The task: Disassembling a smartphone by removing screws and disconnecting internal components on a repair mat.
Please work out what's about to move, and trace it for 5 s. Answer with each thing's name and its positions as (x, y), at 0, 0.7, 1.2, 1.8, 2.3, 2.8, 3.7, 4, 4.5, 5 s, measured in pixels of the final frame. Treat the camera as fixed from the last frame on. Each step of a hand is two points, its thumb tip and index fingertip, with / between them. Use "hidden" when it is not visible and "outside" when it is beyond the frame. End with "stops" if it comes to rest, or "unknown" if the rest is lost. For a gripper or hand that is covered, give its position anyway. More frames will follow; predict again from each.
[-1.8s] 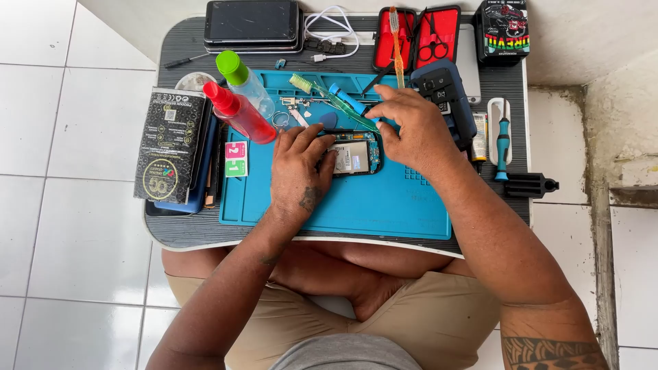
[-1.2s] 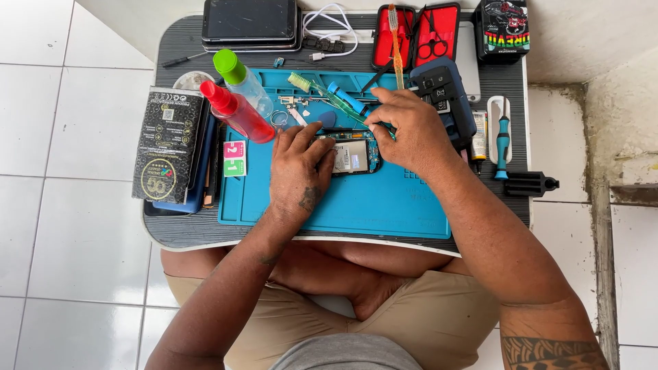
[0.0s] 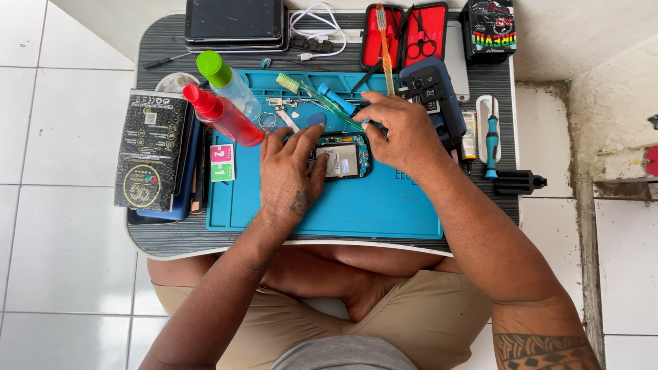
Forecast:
opened smartphone with exposed circuit board: (326, 157) (325, 159) (325, 167) (327, 171) stops
left hand: (322, 156)/(320, 128) (322, 159)/(316, 120) (322, 159)/(322, 125) (324, 159)/(328, 137) (330, 161)/(333, 152) (354, 165)/(356, 161) (352, 159)/(349, 160) stops
right hand: (368, 121)/(355, 116) (370, 120)/(356, 114) (373, 125)/(360, 122) (378, 159)/(369, 151) (379, 160)/(368, 153) (380, 158)/(370, 150) (377, 159)/(369, 153) stops

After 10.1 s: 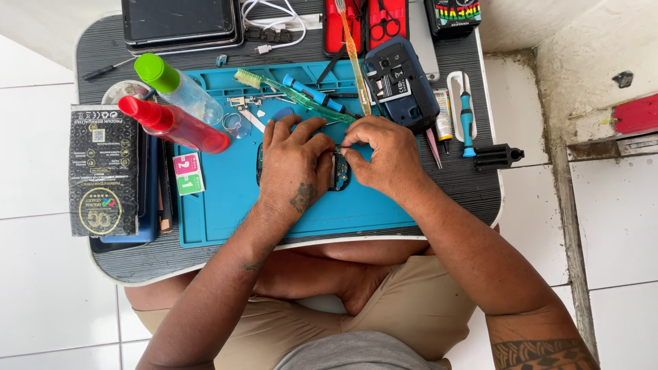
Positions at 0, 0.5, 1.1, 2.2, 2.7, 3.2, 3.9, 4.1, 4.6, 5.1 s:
right hand: (345, 144)/(343, 143) (346, 144)/(344, 143) (347, 143)/(344, 144) (347, 148)/(345, 146) (348, 150)/(347, 149) (354, 141)/(344, 139) (370, 149)/(347, 152) (371, 148)/(346, 151) (372, 152)/(345, 153) (373, 156)/(342, 155)

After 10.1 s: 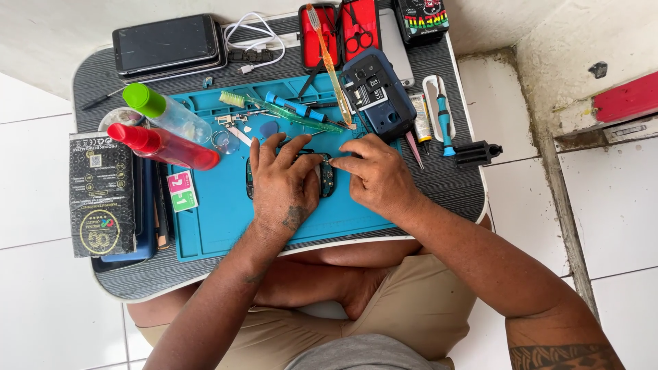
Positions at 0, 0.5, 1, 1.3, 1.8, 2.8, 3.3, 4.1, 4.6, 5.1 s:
left hand: (306, 165)/(320, 161) (304, 170)/(309, 158) (310, 170)/(308, 161) (309, 169)/(308, 162) (310, 182)/(308, 162) (312, 183)/(309, 166) (317, 185)/(318, 160) (323, 185)/(320, 163) (301, 186)/(285, 163) (302, 185)/(285, 164)

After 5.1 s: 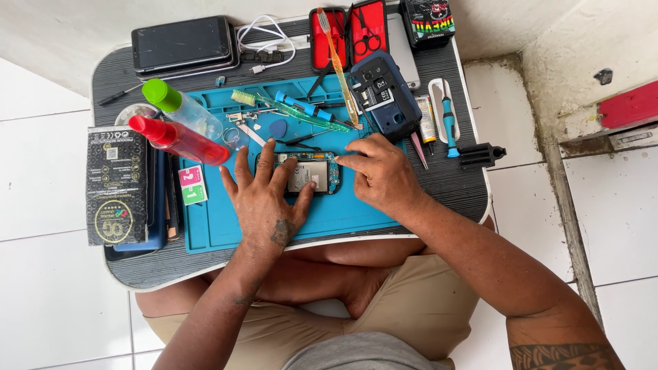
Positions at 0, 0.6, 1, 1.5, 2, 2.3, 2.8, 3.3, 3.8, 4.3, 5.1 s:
black plastic phone midframe cover: (373, 83) (373, 83) (373, 83) (373, 83) (373, 83) (373, 83) (373, 83) (372, 86) (384, 88) (378, 90) (324, 130)
left hand: (309, 182)/(293, 161) (311, 181)/(292, 161) (309, 167)/(299, 146) (276, 157)/(288, 121) (278, 164)/(287, 120) (275, 162)/(285, 118) (267, 170)/(276, 125) (266, 166)/(272, 125) (280, 163)/(286, 124) (283, 164)/(285, 126) (256, 171)/(264, 128)
right hand: (360, 157)/(338, 162) (361, 157)/(338, 160) (360, 154)/(339, 155) (360, 152)/(338, 151) (356, 152)/(340, 147) (367, 139)/(359, 123) (375, 135)/(368, 105) (378, 134)/(367, 104) (382, 137)/(374, 101) (378, 136)/(392, 80) (342, 175)/(337, 131)

